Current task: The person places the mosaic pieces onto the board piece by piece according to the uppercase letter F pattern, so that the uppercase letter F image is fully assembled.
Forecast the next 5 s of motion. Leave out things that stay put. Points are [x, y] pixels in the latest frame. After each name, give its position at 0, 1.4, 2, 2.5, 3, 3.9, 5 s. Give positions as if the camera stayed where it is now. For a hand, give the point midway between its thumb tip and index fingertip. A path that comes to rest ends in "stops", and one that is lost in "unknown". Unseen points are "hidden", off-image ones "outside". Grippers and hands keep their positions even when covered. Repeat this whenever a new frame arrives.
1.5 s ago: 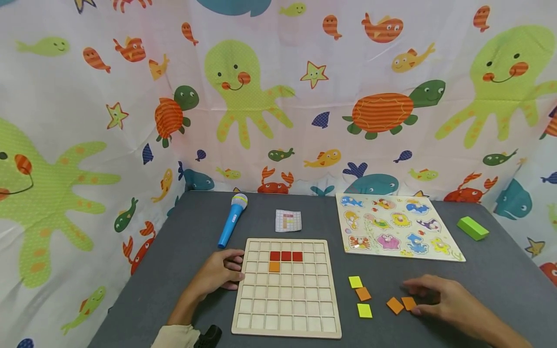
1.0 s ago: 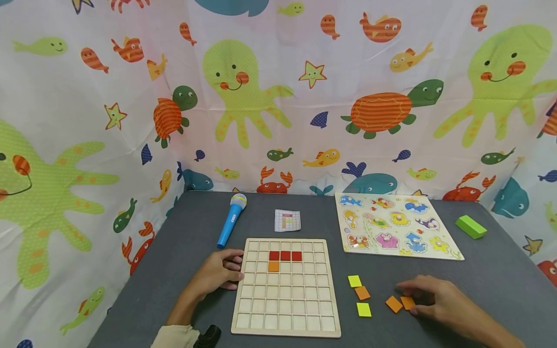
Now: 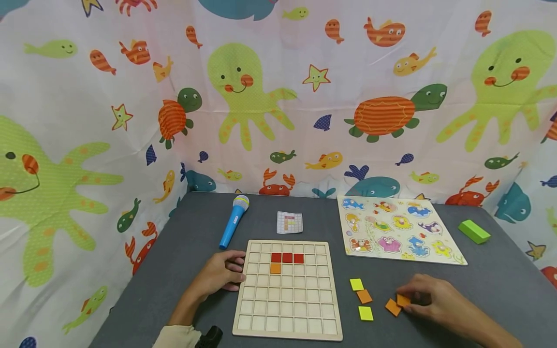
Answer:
orange square mosaic tile: [403, 301] [335, 288] [310, 283] [294, 283] [282, 281] [276, 280] [275, 280]
right hand: [399, 299] [331, 287] [308, 283] [294, 282] [284, 280] [276, 279] [286, 279]

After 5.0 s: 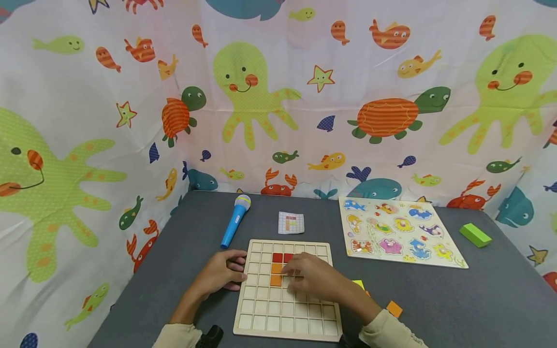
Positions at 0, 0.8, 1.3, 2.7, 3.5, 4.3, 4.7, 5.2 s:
orange square mosaic tile: [394, 309] [394, 309] [394, 309] [394, 309] [393, 305] [363, 295] [341, 293] [319, 288]
right hand: [287, 279] [324, 284] [351, 289] [395, 304] [390, 304] [359, 295] [337, 291] [318, 288]

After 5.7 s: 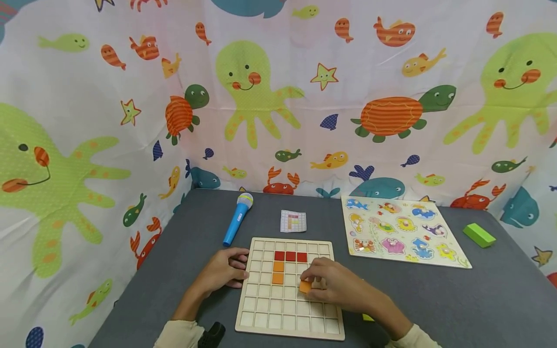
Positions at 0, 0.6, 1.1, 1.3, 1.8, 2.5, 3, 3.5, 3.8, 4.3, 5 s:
orange square mosaic tile: [305, 287] [289, 286] [280, 291] stops
right hand: [303, 287] [288, 287] [281, 290] [279, 291] [279, 290] [282, 288] [303, 284] [330, 287] [342, 291] [358, 293] [366, 296]

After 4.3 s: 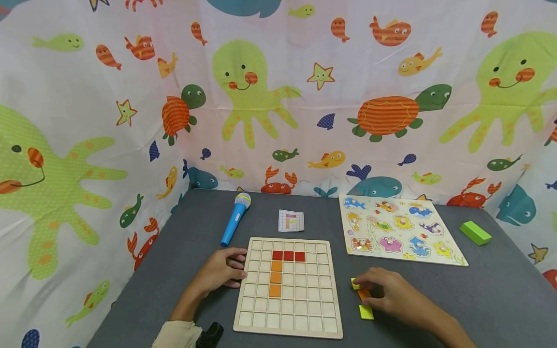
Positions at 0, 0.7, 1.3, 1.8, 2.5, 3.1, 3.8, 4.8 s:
orange square mosaic tile: [364, 295] [367, 297] [369, 296] [360, 290] [330, 288] [304, 293] [281, 300] [275, 305]
right hand: [356, 292] [364, 295] [365, 296] [356, 290] [326, 289] [303, 294] [281, 300] [276, 304]

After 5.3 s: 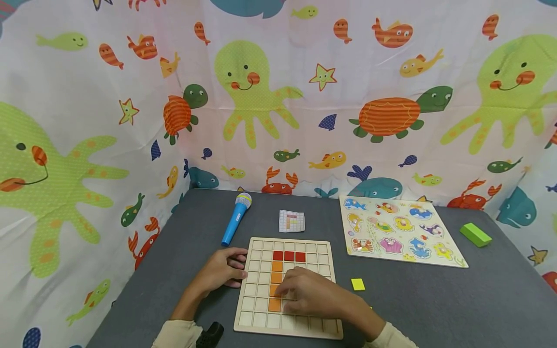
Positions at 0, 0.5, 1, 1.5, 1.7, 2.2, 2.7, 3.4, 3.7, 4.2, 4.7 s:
yellow square mosaic tile: [358, 284] [358, 284] [358, 284] [358, 284] [358, 284] [360, 283] [361, 283] [359, 282] [347, 279] [325, 280] [308, 279]
right hand: [281, 301] [302, 293] [326, 288] [345, 283] [350, 283] [354, 284] [358, 283] [355, 282] [343, 280] [323, 279] [307, 277]

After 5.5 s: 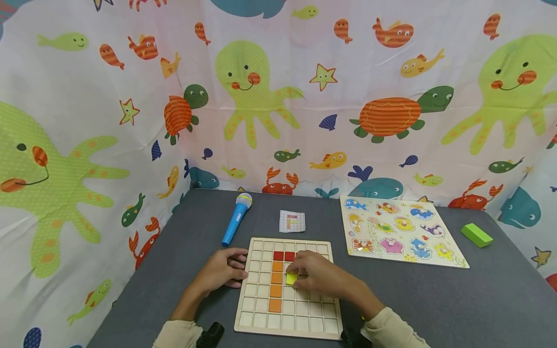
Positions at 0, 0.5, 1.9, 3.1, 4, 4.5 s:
yellow square mosaic tile: [367, 314] [367, 314] [367, 314] [367, 314] [367, 312] [354, 303]
right hand: [291, 278] [289, 278] [323, 285] [359, 306] [362, 311] [348, 303]

